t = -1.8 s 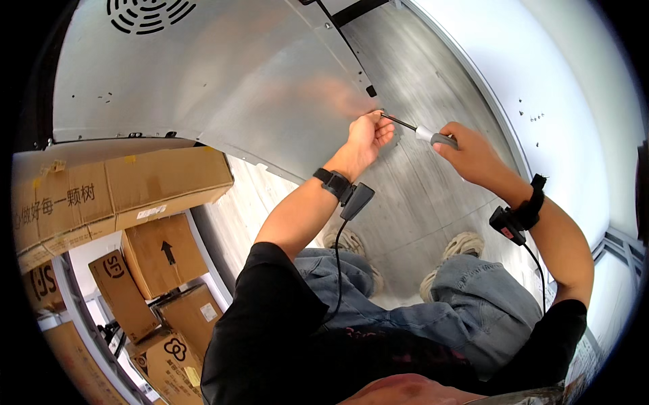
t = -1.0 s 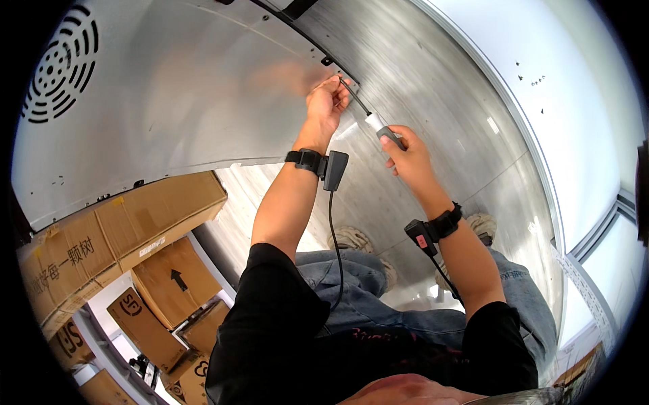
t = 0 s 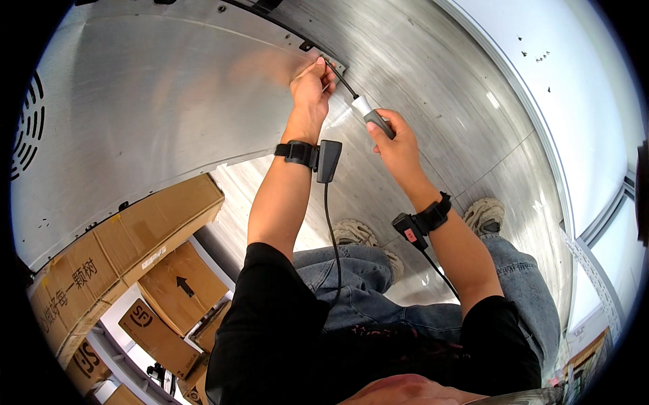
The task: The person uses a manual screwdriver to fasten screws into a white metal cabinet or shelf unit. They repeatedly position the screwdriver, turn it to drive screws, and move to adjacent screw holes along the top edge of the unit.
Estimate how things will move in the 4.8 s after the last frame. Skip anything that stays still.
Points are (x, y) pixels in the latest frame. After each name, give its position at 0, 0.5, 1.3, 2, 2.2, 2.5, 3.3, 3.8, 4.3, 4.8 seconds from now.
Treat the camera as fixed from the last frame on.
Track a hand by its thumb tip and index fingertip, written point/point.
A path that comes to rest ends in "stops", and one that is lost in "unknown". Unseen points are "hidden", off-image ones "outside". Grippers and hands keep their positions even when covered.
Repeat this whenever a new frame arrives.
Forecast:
right hand: (370, 124)/(373, 115) (372, 122)/(381, 111) (395, 116)/(394, 119) (390, 117)/(384, 124) (393, 115)/(391, 120) (395, 116)/(386, 123) (385, 116)/(385, 124) (383, 117)/(376, 130) (380, 116)/(378, 126) (387, 116)/(378, 131)

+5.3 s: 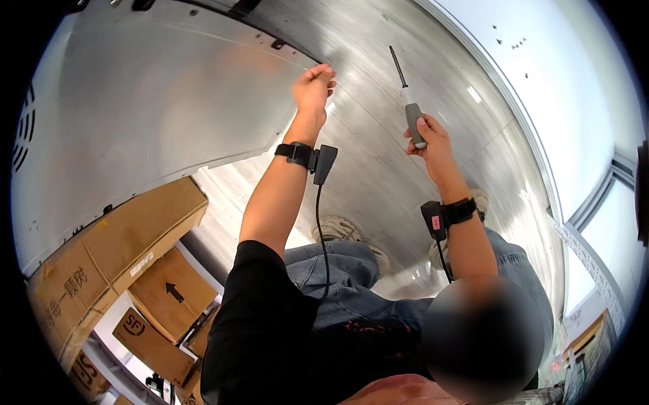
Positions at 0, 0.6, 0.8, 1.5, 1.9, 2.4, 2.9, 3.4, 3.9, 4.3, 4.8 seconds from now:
gray and white screwdriver: (409, 97) (445, 130) (434, 131) (363, 110) (357, 108) (347, 103) (325, 90) (315, 86) (319, 81) stops
small dark screw: hidden hidden hidden (316, 69) (301, 68) (299, 63) (276, 33) (271, 32) (263, 36) stops
left hand: (330, 68)/(331, 67) (411, 120)/(401, 117) (405, 116)/(399, 116) (294, 71)/(300, 65) (284, 70)/(290, 65) (286, 63)/(296, 60) (266, 40)/(281, 35) (261, 43)/(277, 35) (275, 48)/(287, 40) (277, 44)/(292, 43) (278, 38)/(288, 48)
right hand: (421, 116)/(412, 119) (451, 149)/(449, 146) (442, 149)/(440, 146) (382, 125)/(383, 120) (377, 124)/(380, 118) (366, 125)/(375, 110) (338, 123)/(351, 106) (331, 117)/(345, 96) (345, 124)/(363, 88) (348, 112)/(365, 88) (353, 103)/(357, 93)

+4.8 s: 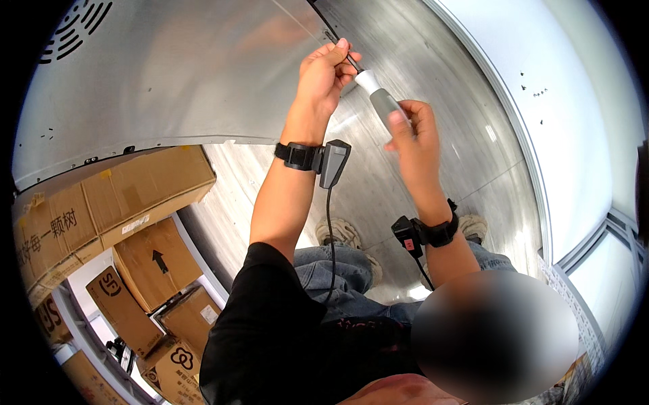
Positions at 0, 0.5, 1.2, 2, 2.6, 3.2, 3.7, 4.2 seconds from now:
gray and white screwdriver: (368, 83) (366, 84) (363, 83) (431, 89) (536, 156) (532, 143) (379, 132) (357, 156)
small dark screw: hidden hidden hidden hidden (536, 117) hidden hidden (290, 145)
left hand: (342, 38)/(348, 49) (333, 41)/(343, 34) (323, 36)/(337, 29) (320, 35)/(330, 27) (531, 117)/(529, 106) (519, 109)/(515, 112) (312, 118)/(318, 114) (282, 142)/(285, 139)
right hand: (398, 111)/(400, 104) (386, 113)/(392, 109) (384, 114)/(386, 111) (450, 126)/(449, 119) (530, 179)/(526, 170) (524, 170)/(527, 160) (412, 151)/(398, 128) (390, 169)/(373, 149)

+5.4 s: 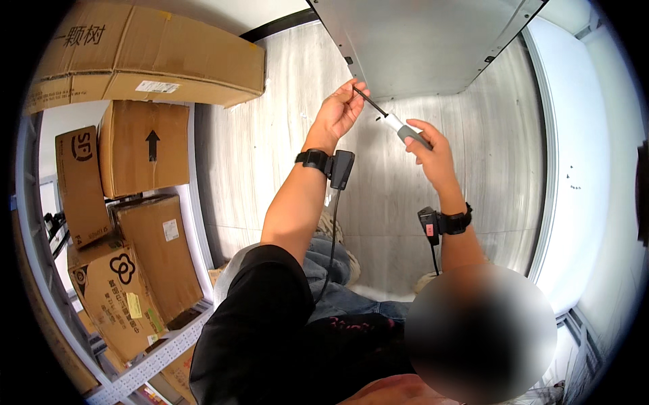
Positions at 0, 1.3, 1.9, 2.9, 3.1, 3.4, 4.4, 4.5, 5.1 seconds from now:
gray and white screwdriver: (393, 123) (365, 120) stops
small dark screw: (354, 87) (357, 71) stops
left hand: (348, 86)/(357, 82) (354, 70)/(365, 72) (354, 71)/(365, 73) (358, 75)/(365, 72) (358, 74)/(364, 72) (361, 74)/(366, 73) (362, 80)/(365, 74) (362, 80)/(366, 74) (362, 79)/(370, 79)
right hand: (409, 141)/(409, 125) (365, 142)/(372, 134) (358, 140)/(364, 133) (370, 136)/(361, 143) (370, 135)/(361, 143) (373, 134)/(362, 144) (367, 130)/(357, 140) (368, 131)/(359, 140) (377, 134)/(361, 139)

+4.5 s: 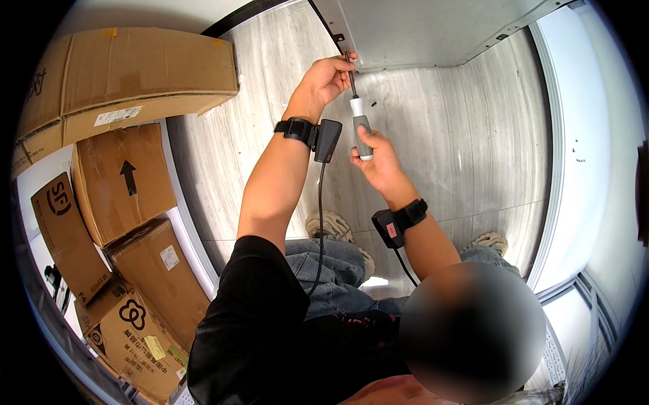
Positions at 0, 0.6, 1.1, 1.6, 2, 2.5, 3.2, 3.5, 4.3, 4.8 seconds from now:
gray and white screwdriver: (357, 106) (359, 105) (358, 103) (350, 104) (363, 112) (564, 86) (565, 169) (564, 167) (563, 133) (590, 138)
small dark screw: hidden hidden hidden hidden hidden hidden (551, 120) (550, 121) (548, 101) (542, 66)
left hand: (353, 64)/(355, 56) (352, 63)/(362, 62) (351, 61)/(357, 63) (348, 60)/(351, 57) (356, 69)/(360, 67) (520, 55)/(517, 69) (547, 123)/(547, 114) (547, 123)/(548, 118) (524, 76)/(526, 74) (530, 56)/(537, 58)
right hand: (367, 122)/(358, 134) (378, 124)/(360, 132) (373, 120)/(354, 134) (362, 124)/(343, 134) (373, 129)/(362, 139) (583, 104)/(576, 113) (566, 184)/(557, 177) (565, 183)/(557, 175) (574, 154)/(566, 136) (606, 159)/(595, 138)

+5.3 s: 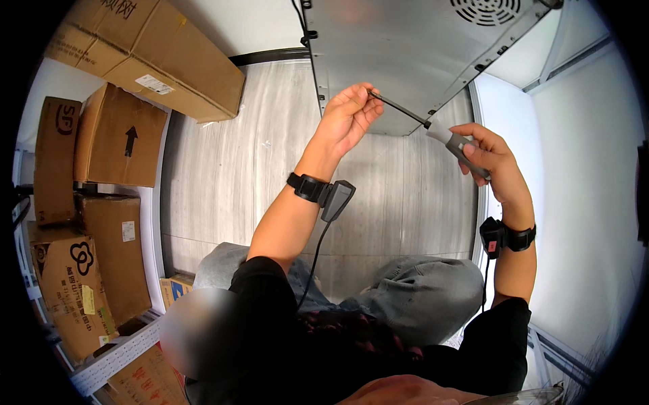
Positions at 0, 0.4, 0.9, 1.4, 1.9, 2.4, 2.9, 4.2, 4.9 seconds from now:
gray and white screwdriver: (438, 132) (385, 123) (339, 159) (327, 134) (322, 125) (320, 122) (324, 121) (327, 117) (326, 113)
small dark screw: (369, 92) (342, 94) (321, 113) (329, 72) (330, 62) stops
left hand: (360, 88)/(370, 88) (333, 90)/(341, 91) (315, 109)/(323, 113) (322, 70)/(332, 75) (321, 63)/(332, 67) (323, 62)/(331, 67) (325, 67)/(337, 74) (330, 71)/(334, 77) (325, 67)/(339, 66)
right hand: (465, 145)/(453, 135) (406, 141)/(408, 125) (340, 179)/(348, 172) (322, 161)/(330, 152) (317, 150)/(323, 144) (318, 146)/(319, 141) (328, 140)/(317, 140) (318, 145)/(319, 150) (331, 143)/(324, 134)

